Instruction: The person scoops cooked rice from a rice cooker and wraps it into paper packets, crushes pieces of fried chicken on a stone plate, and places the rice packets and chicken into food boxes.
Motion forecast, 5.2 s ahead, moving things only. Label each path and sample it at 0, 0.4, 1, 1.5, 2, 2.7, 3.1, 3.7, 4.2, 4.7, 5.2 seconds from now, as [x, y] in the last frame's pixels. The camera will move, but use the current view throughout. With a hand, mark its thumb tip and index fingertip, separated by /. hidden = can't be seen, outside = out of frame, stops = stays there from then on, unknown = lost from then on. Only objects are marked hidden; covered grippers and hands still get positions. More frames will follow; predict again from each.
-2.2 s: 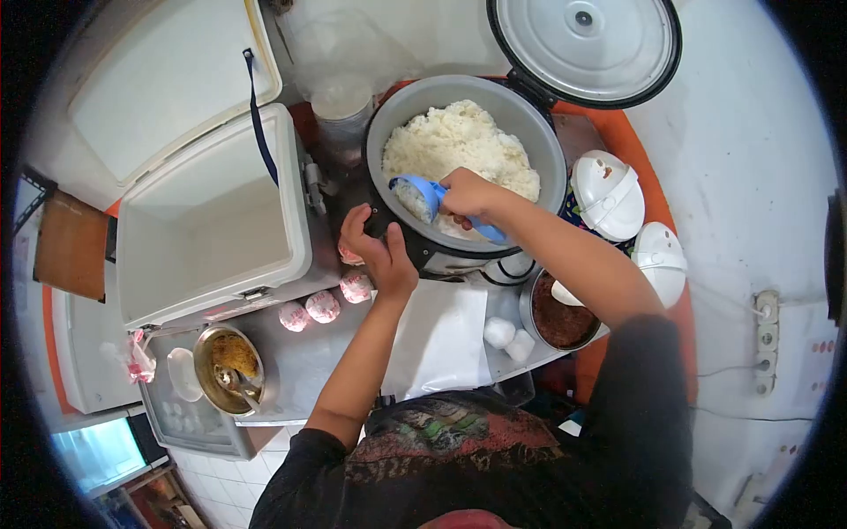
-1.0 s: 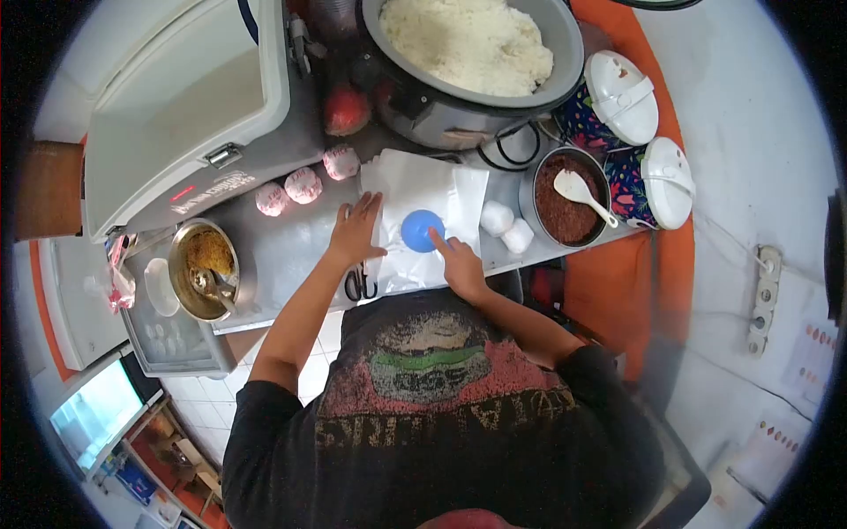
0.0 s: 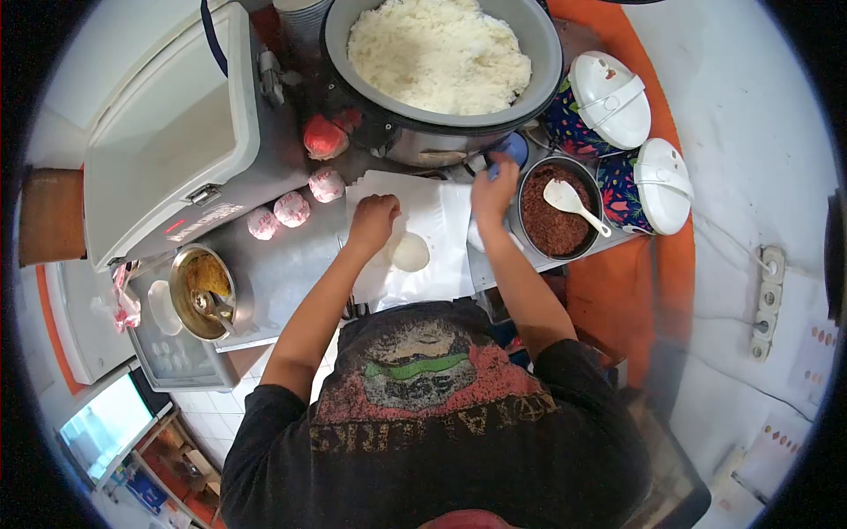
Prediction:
white paper rice packet: [416, 245] [413, 253] [409, 263] [410, 266] [398, 279] [400, 288] [409, 273] [404, 258] [407, 259] [410, 252] [395, 251]
left hand: [398, 219]/[394, 209] [390, 213]/[388, 202] [392, 224]/[389, 218] [390, 238]/[389, 237] [359, 248]/[360, 242] [385, 275]/[399, 281] [404, 274]/[404, 266] [385, 250]/[384, 248] [384, 272]/[388, 259] [388, 251]/[388, 251] [385, 271]/[387, 256]
right hand: [480, 174]/[490, 158] [425, 205]/[414, 189] [424, 216]/[423, 208] [434, 229]/[435, 226] [433, 283]/[412, 253] [423, 288]/[415, 264] [420, 264]/[422, 259] [430, 245]/[427, 243] [439, 265]/[431, 254] [429, 229]/[430, 226] [385, 262]/[404, 233]

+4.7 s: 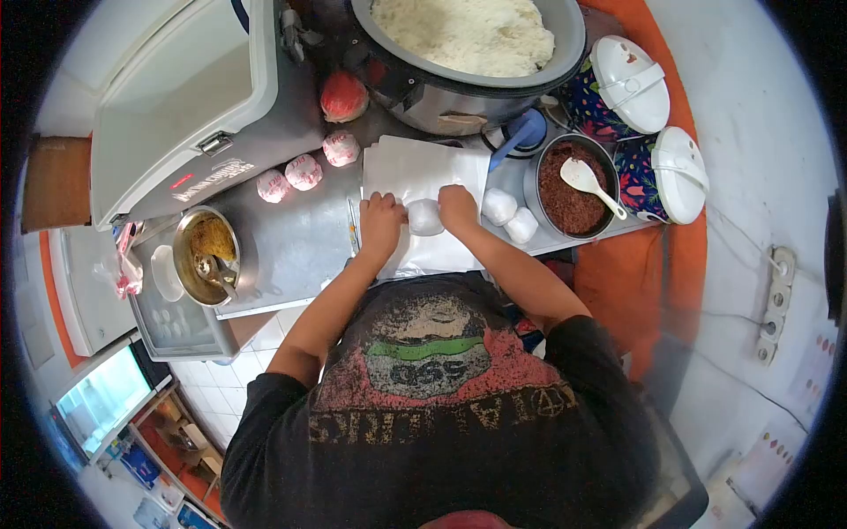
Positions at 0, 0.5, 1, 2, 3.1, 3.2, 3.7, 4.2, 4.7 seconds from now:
blue rice scoop: [523, 131] [523, 131] [523, 131] [517, 148] [449, 51] [437, 45] outside [419, 208] [427, 221]
white paper rice packet: [423, 217] [411, 213] [337, 222] [306, 236] stops
left hand: [401, 217]/[401, 217] [396, 237]/[399, 222] [342, 241]/[334, 226] [346, 174]/[340, 154] [369, 67]/[345, 41] [370, 69]/[345, 44] [373, 132]/[345, 100] [386, 221]/[394, 173] [383, 207]/[390, 173]
right hand: [443, 198]/[445, 196] [397, 228]/[418, 199] [327, 229]/[341, 206] [505, 165]/[522, 167] [483, 50]/[472, 48] [468, 47]/[455, 42] [474, 19]/[477, 23] [450, 225]/[437, 196] [454, 246]/[439, 216]

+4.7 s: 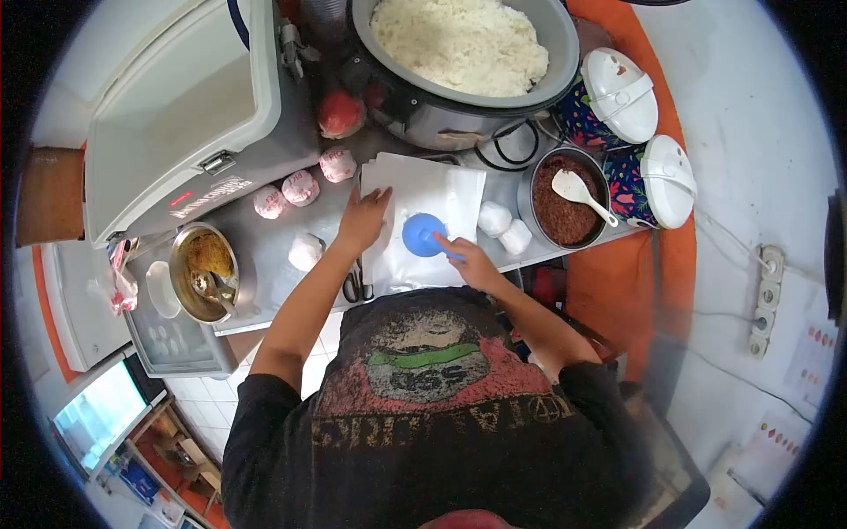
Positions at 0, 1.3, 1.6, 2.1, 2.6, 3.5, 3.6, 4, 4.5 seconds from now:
blue rice scoop: [425, 235] [516, 145] stops
white paper rice packet: [421, 263] [413, 243] [414, 257] [427, 239] [422, 233] [422, 228] [422, 230] [416, 223] [408, 226]
left hand: [380, 223]/[387, 189] [377, 228]/[374, 214] [403, 279]/[390, 273] [424, 251]/[421, 238] [398, 227]/[396, 220] [393, 235]/[399, 232] [396, 228]/[398, 228] [399, 246]/[401, 236] [393, 246]/[398, 236]
right hand: [452, 259]/[436, 231] [454, 264]/[429, 236] [438, 268]/[430, 242] [438, 243]/[436, 235] [451, 224]/[447, 218] [448, 222]/[443, 212] [446, 213]/[442, 206] [414, 229]/[432, 220] [392, 241]/[412, 207]

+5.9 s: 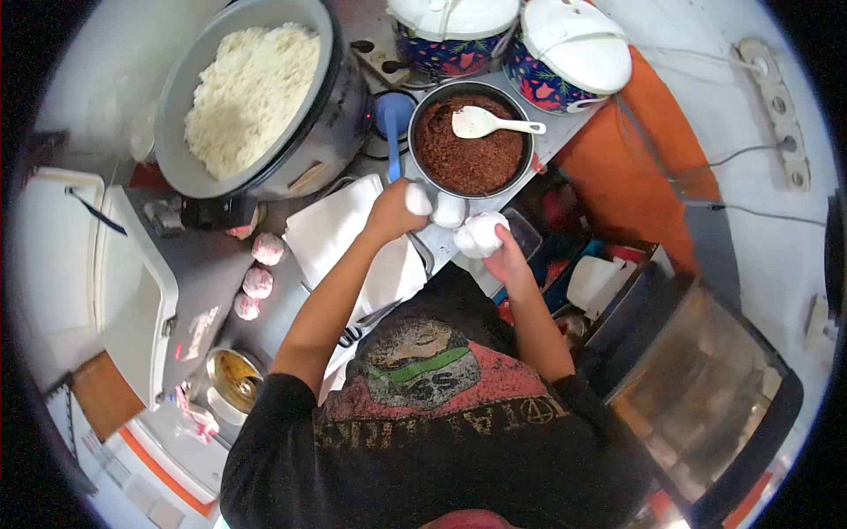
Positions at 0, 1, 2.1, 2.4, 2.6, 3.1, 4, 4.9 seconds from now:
white paper rice packet: [418, 200] [453, 390] [588, 459] [602, 476] [600, 437] [601, 435] stops
white paper rice packet: [488, 230] [488, 441] [574, 483] [549, 508] [553, 507] [585, 504] [579, 495] [539, 491]
white paper rice packet: [450, 210] [457, 360] [577, 428] [577, 431] [577, 433] [577, 433] [577, 433] hidden
white paper rice packet: [468, 242] [477, 424] [567, 475] [547, 501] [553, 500] [587, 498] [621, 471] hidden
left hand: [421, 216]/[419, 188] [457, 396]/[464, 381] [584, 469]/[598, 451] [598, 475]/[609, 476] [602, 437]/[604, 439] [593, 480]/[604, 470] [614, 478]/[628, 470] [564, 464]/[567, 460]
right hand: [499, 225]/[480, 215] [502, 446]/[496, 421] [579, 489]/[582, 471] [555, 513]/[557, 498] [558, 513]/[560, 499] [589, 507]/[591, 497] [585, 496]/[587, 488] [542, 492]/[541, 486]

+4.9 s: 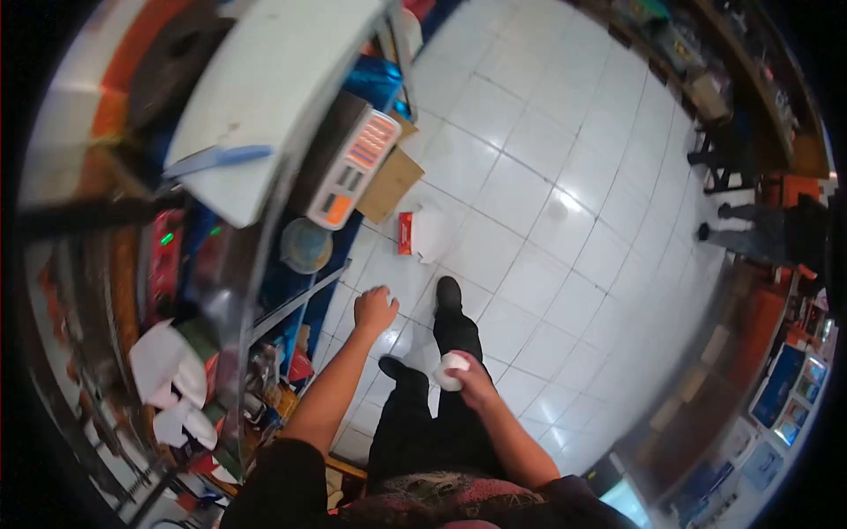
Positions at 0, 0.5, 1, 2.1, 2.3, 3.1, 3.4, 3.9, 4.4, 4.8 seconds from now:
white paper rice packet: [451, 370] [435, 345] [401, 309] hidden hidden hidden hidden hidden hidden hidden
red and white food box: [418, 234] [423, 237] [421, 300] hidden hidden hidden hidden hidden hidden hidden
clear plastic glove: hidden hidden hidden outside outside outside hidden hidden [730, 122] [714, 306]
left hand: [393, 300]/[386, 294] [412, 227]/[408, 218] [395, 332]/[356, 300] [327, 152]/[327, 149] [459, 1]/[457, 4] outside outside outside [701, 126]/[699, 142] [676, 284]/[666, 291]
right hand: [447, 373]/[451, 354] [433, 346]/[435, 337] [387, 313]/[398, 283] [362, 52]/[351, 53] outside outside outside outside [696, 117]/[692, 125] [688, 287]/[679, 288]

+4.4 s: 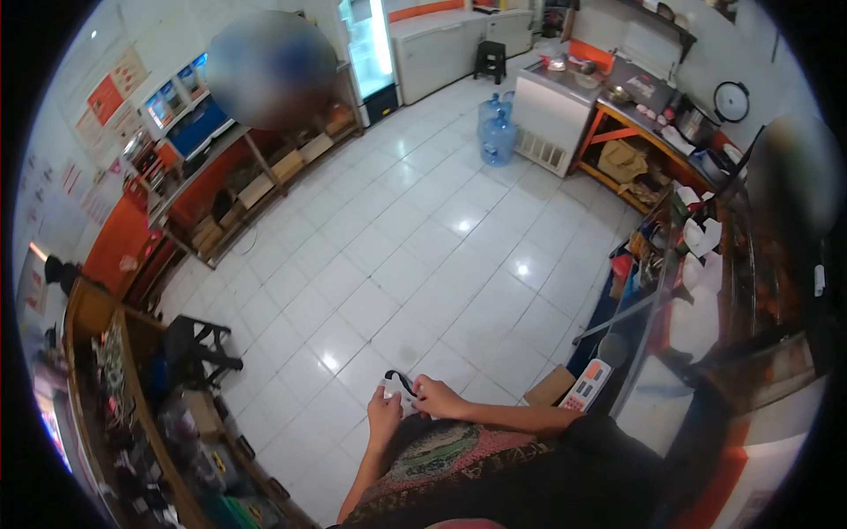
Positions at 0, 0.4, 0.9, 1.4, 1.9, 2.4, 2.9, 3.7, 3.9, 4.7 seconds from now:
clear plastic glove: [400, 394] [425, 272] [512, 171] [548, 128] [586, 85] [591, 70] [579, 55] hidden hidden hidden
left hand: [394, 395]/[383, 385] [424, 291]/[425, 287] [505, 184]/[520, 195] [545, 156]/[543, 158] [585, 102]/[592, 109] [589, 85]/[591, 90] [576, 66]/[586, 77] [620, 86]/[629, 90] [639, 112]/[644, 123] unknown
right hand: [411, 400]/[412, 395] [434, 290]/[441, 291] [505, 191]/[510, 193] [547, 141]/[549, 143] [584, 99]/[586, 98] [589, 81]/[590, 82] [575, 67]/[576, 68] [601, 84]/[602, 85] [612, 99]/[612, 102] [599, 216]/[597, 218]

